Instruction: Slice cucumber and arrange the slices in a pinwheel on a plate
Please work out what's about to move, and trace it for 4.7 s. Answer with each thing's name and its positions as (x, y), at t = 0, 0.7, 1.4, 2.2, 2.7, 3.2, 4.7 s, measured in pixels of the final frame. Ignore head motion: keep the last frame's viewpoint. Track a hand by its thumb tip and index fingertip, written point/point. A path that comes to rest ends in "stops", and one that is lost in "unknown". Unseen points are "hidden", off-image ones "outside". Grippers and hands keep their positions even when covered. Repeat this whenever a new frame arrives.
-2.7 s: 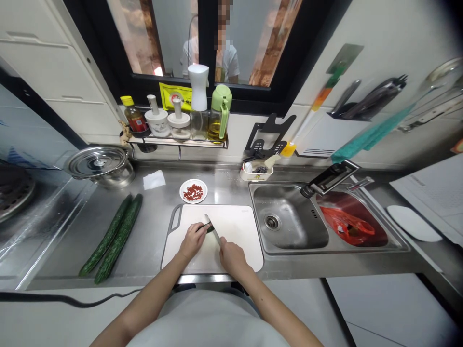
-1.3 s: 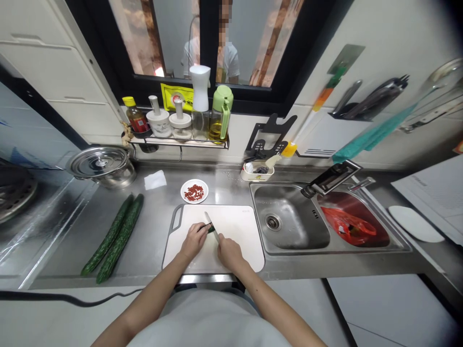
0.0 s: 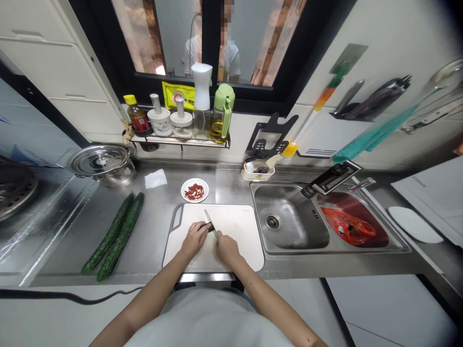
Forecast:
kitchen knife with black handle: (214, 229) (213, 226) (215, 232) (211, 225) (216, 236) (219, 239) (224, 233)
short cucumber end piece: (208, 227) (209, 227) (208, 228) (208, 227) (208, 228) (208, 228) (205, 238)
left hand: (207, 231)/(211, 225) (207, 231)/(211, 225) (206, 230)/(211, 225) (206, 231)/(211, 225) (207, 230)/(211, 224) (206, 230)/(211, 224) (200, 236)/(199, 229)
right hand: (221, 241)/(218, 237) (219, 237)/(217, 233) (222, 242)/(219, 238) (217, 233)/(215, 229) (225, 249)/(221, 244) (228, 253)/(224, 248) (235, 242)/(231, 229)

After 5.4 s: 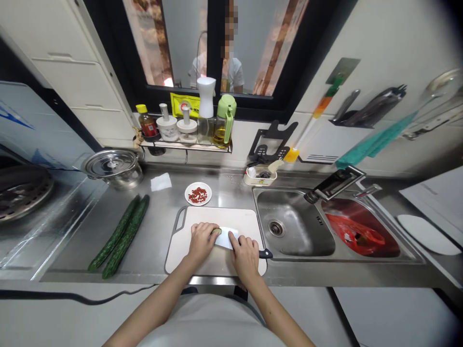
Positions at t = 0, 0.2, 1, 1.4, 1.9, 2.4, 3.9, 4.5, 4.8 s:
kitchen knife with black handle: (230, 240) (230, 238) (239, 235) (240, 235) (239, 234) (242, 225) (219, 238) stops
thin round cucumber slice: (218, 231) (215, 230) (193, 211) stops
left hand: (218, 231)/(219, 231) (214, 228)/(216, 226) (191, 209)/(191, 208) (192, 211)/(193, 209) (194, 217)/(195, 213) (206, 243)/(209, 237) (210, 240)/(214, 234) stops
right hand: (234, 246)/(230, 233) (239, 247)/(234, 233) (248, 245)/(245, 234) (249, 246)/(246, 235) (248, 243)/(246, 236) (245, 234)/(242, 238) (226, 249)/(227, 251) stops

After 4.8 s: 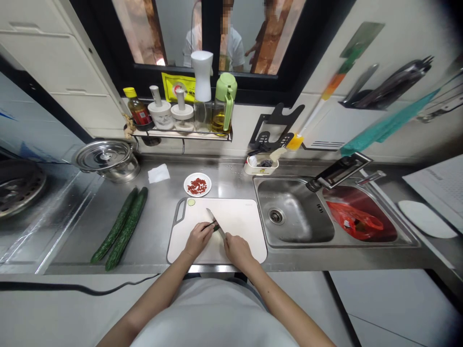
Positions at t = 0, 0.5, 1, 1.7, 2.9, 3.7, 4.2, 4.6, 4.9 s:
right hand: (227, 240)/(226, 240) (232, 247)/(229, 246) (228, 239)/(226, 239) (225, 237)/(223, 236) (222, 231)/(220, 231) (229, 242)/(227, 241) (228, 240)/(226, 240) (226, 237)/(224, 237) (224, 235)/(223, 235)

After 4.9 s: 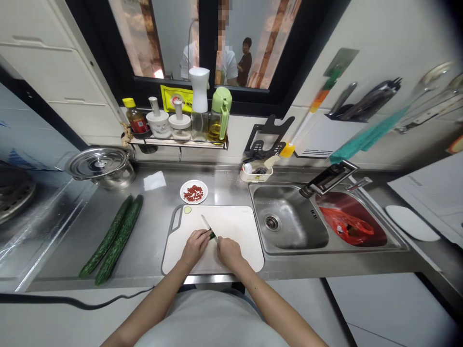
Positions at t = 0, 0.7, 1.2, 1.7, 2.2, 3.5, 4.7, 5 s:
kitchen knife with black handle: (213, 234) (210, 230) (214, 236) (215, 237) (213, 234) (219, 244) (214, 233) (218, 233)
left hand: (207, 238)/(212, 232) (208, 238)/(212, 232) (208, 238)/(212, 232) (208, 238)/(212, 232) (208, 238)/(212, 232) (208, 238)/(211, 232) (208, 237)/(210, 233) (204, 233)/(203, 228)
right hand: (221, 243)/(219, 243) (217, 238)/(215, 238) (221, 245)/(220, 244) (222, 246)/(221, 246) (220, 242)/(219, 243) (227, 256)/(226, 256) (221, 243)/(221, 244) (230, 242)/(227, 241)

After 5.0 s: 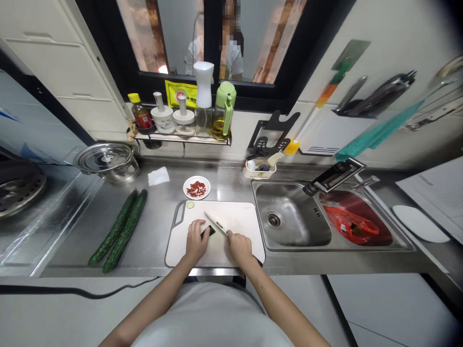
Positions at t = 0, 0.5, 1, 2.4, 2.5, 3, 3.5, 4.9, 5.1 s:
kitchen knife with black handle: (220, 228) (221, 232) (226, 237) (229, 233) (229, 233) (231, 232) (230, 232) (216, 228) (216, 228)
thin round cucumber slice: (220, 225) (221, 224) (222, 225) (193, 205) stops
left hand: (206, 228)/(205, 223) (211, 211)/(211, 208) (219, 227)/(222, 223) (190, 205)/(189, 204) (191, 205)/(190, 205) (192, 206)/(193, 204) (192, 206)/(193, 204) (208, 234)/(213, 228) (208, 234)/(213, 228)

